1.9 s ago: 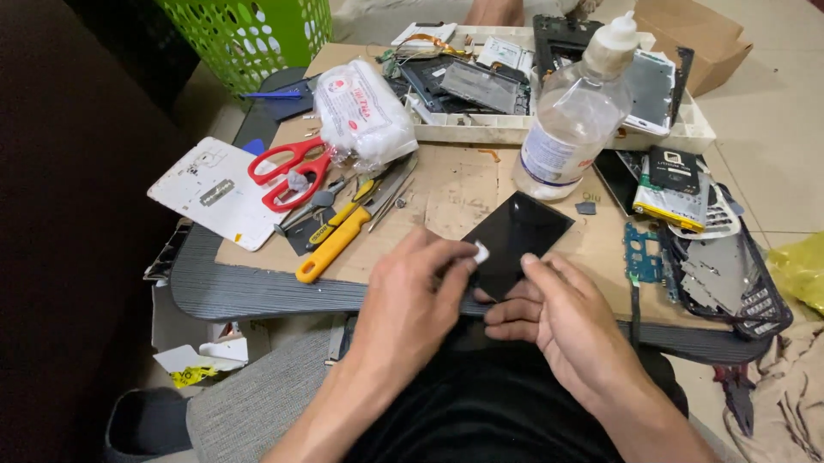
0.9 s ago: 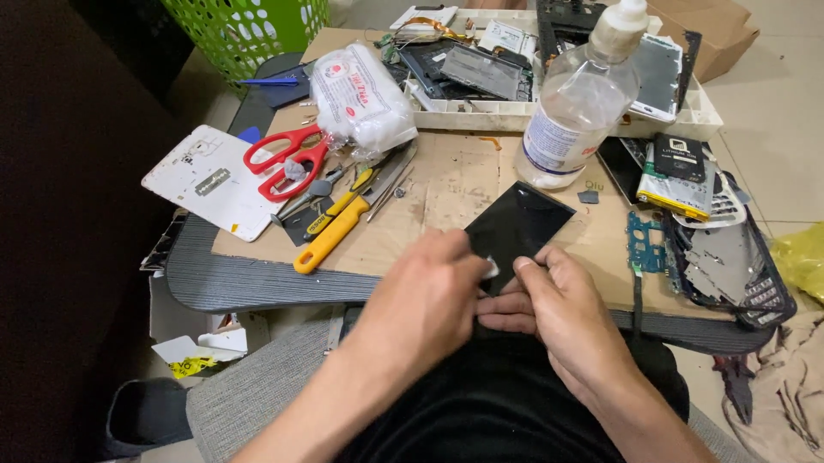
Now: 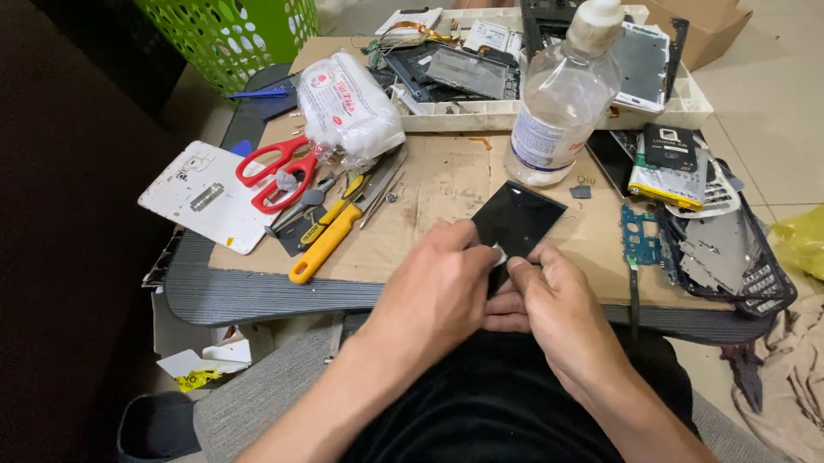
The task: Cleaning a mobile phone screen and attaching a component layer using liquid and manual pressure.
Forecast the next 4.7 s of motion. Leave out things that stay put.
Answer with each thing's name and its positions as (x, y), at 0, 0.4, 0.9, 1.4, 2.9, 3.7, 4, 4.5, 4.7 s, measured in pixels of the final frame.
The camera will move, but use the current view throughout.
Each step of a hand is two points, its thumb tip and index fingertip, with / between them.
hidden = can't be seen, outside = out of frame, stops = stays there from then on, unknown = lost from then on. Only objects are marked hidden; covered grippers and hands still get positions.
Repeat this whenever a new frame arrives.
phone screen panel (black front, silver back): (512, 231) (514, 228) (518, 231) (512, 236) (508, 241) (500, 243) (507, 244) (500, 246) (533, 222)
small white cotton wad: (498, 255) (503, 251) (513, 229) (504, 224) (495, 243) (485, 209) (511, 209) (489, 198) (529, 216)
left hand: (482, 273)/(489, 273) (487, 265)/(496, 256) (494, 240)/(505, 233) (483, 233)/(501, 222) (475, 246)/(494, 238) (471, 208)/(481, 210) (492, 211)/(501, 212) (475, 198)/(475, 204) (514, 227)/(514, 221)
right hand: (514, 264)/(495, 259) (513, 264)/(495, 264) (516, 264)/(502, 274) (513, 265)/(505, 277) (515, 268)/(507, 277) (513, 266)/(503, 273) (507, 271)/(495, 277) (506, 270)/(499, 279) (509, 270)/(493, 280)

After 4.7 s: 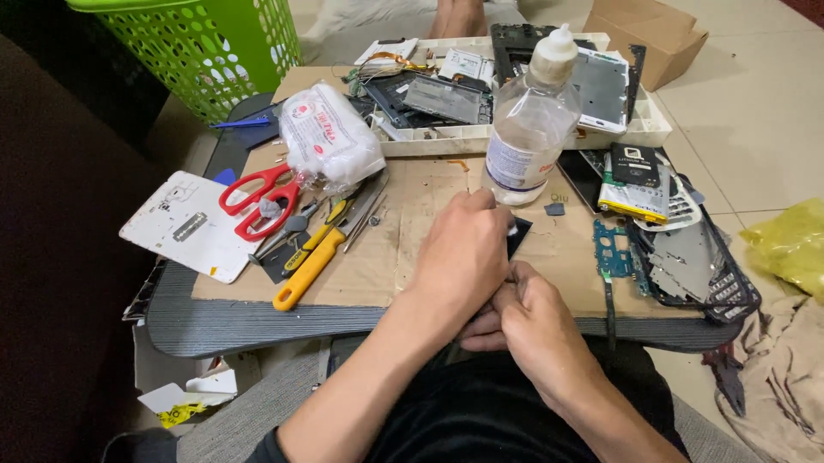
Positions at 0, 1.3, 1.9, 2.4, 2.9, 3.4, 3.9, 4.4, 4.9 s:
phone screen panel (black front, silver back): (516, 235) (483, 253) (489, 248) (491, 250) (486, 250) (478, 253) (437, 203) (444, 232) (453, 239)
small white cotton wad: (512, 229) (452, 269) (475, 273) (482, 266) (479, 269) (451, 299) (361, 214) (366, 213) (396, 209)
left hand: (498, 241)/(498, 234) (438, 279)/(449, 270) (455, 285)/(470, 271) (464, 274)/(479, 265) (457, 273)/(472, 270) (436, 303)/(447, 299) (351, 231)/(358, 217) (355, 222)/(368, 209) (389, 221)/(395, 209)
right hand: (495, 283)/(480, 293) (495, 279)/(484, 281) (501, 279)/(487, 280) (501, 279)/(484, 280) (498, 279)/(485, 281) (494, 279)/(480, 286) (488, 222)/(485, 209) (463, 266)/(458, 249) (521, 250)/(538, 226)

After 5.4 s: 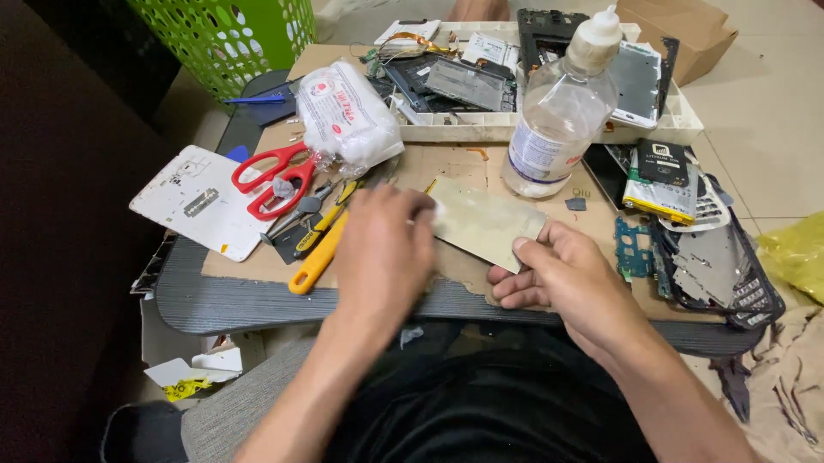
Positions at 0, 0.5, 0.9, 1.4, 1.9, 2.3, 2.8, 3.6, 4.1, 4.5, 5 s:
phone screen panel (black front, silver back): (483, 225) (484, 222) (484, 223) (486, 226) (486, 229) (484, 222) (483, 219) (478, 230) (483, 229) (501, 234) (489, 230)
small white cotton wad: (436, 210) (468, 234) (460, 233) (473, 240) (460, 224) (487, 246) hidden hidden (453, 211) stops
left hand: (424, 216)/(426, 210) (458, 239)/(462, 236) (449, 237)/(455, 234) (462, 234)/(470, 236) (448, 225)/(452, 226) (478, 246)/(481, 244) (450, 222)/(457, 218) (435, 223)/(436, 222) (442, 220)/(438, 217) (469, 226)/(471, 226) (434, 213)/(434, 210)
right hand: (519, 246)/(506, 249) (516, 246)/(515, 258) (516, 243)/(512, 254) (518, 246)/(514, 257) (517, 246)/(513, 257) (518, 240)/(514, 254) (528, 230)/(509, 240) (526, 229)/(528, 218) (529, 230)/(528, 219) (525, 234)/(522, 226) (536, 233)/(532, 218)

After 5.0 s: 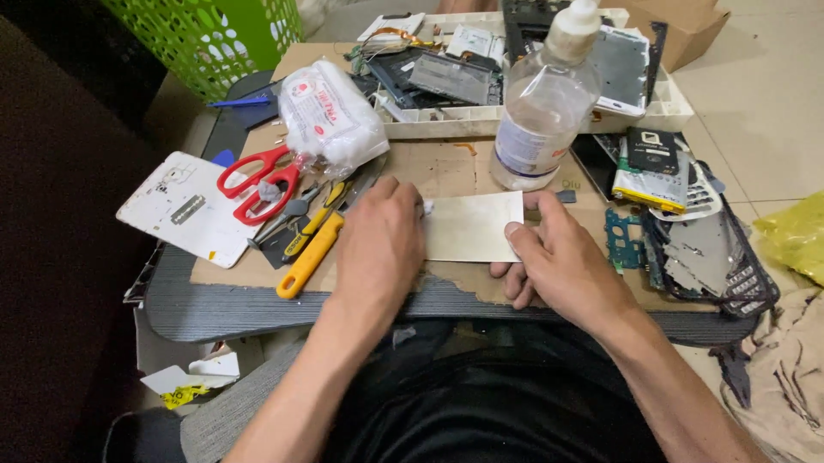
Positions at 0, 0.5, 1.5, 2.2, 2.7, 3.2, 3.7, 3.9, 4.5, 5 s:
phone screen panel (black front, silver back): (467, 228) (473, 229) (439, 235) stops
small white cotton wad: (427, 207) (447, 213) (387, 203) (379, 203) (378, 203) (381, 203) (382, 202) (381, 203) (382, 204) (396, 219)
clear plastic bottle with white nozzle: (546, 107) (546, 107) (546, 107) (528, 121) (561, 135) (558, 142) (553, 142) (552, 141) (520, 105) (528, 106)
left hand: (413, 213)/(413, 209) (427, 221)/(435, 216) (382, 218)/(376, 214) (375, 219)/(373, 219) (375, 221)/(371, 217) (377, 219)/(372, 214) (377, 219)/(371, 214) (376, 218)/(371, 214) (377, 221)/(371, 212) (398, 228)/(393, 214)
right hand: (516, 228)/(513, 213) (512, 227)/(510, 214) (504, 147)/(612, 69) (524, 150)/(525, 68) (551, 166)/(525, 97) (555, 172)/(519, 109) (547, 180)/(511, 114) (546, 179)/(509, 113) (477, 155)/(559, 47) (499, 144)/(569, 62)

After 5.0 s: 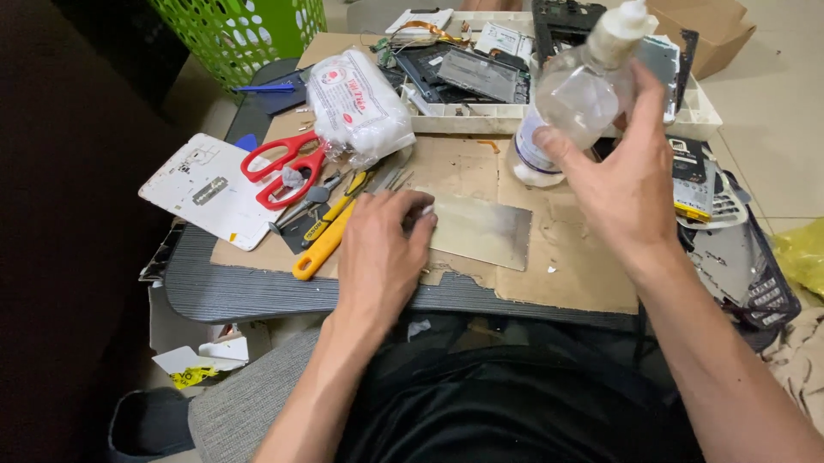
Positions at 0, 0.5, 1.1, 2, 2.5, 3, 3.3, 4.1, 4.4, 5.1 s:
phone screen panel (black front, silver back): (474, 230) (491, 232) (485, 232) (471, 223) (480, 228) (477, 229) (478, 226) (479, 227) (480, 222) (475, 227)
small white cotton wad: (427, 210) (477, 205) (453, 199) (488, 200) (453, 198) (462, 208) (463, 215) (459, 207) (460, 208) (459, 217)
left hand: (430, 218)/(425, 205) (476, 220)/(475, 217) (467, 217)/(450, 217) (519, 264)/(495, 218) (492, 254)/(451, 210) (510, 271)/(466, 228) (515, 271)/(465, 245) (495, 249)/(455, 239) (503, 258)/(456, 225) (512, 262)/(460, 248)
right hand: (540, 141)/(621, 61) (512, 246)/(507, 229) (510, 256)/(505, 242) (505, 264)/(508, 238) (509, 250)/(508, 238) (508, 250)/(506, 238) (507, 252)/(507, 239) (497, 253)/(502, 232) (504, 248)/(504, 232) (503, 249)/(503, 235)

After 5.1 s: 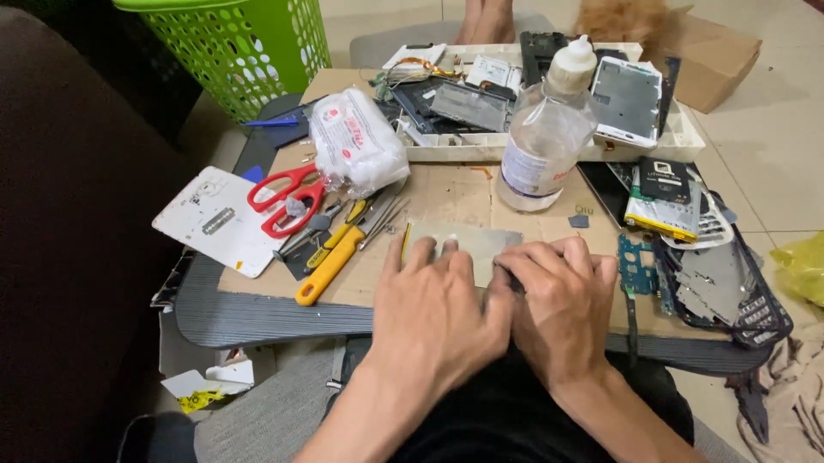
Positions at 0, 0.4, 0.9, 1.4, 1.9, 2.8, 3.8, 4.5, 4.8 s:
small white cotton wad: (451, 239) (453, 241) (464, 238) (442, 231) (449, 227) hidden (415, 225) (417, 220) (417, 218)
left hand: (502, 282)/(454, 269) (500, 283)/(453, 257) (510, 281)/(475, 264) (479, 267)/(444, 269) (487, 278)/(458, 259) (479, 263)/(441, 256) (454, 278)/(415, 254) (476, 264)/(436, 250) (459, 253)/(431, 256)

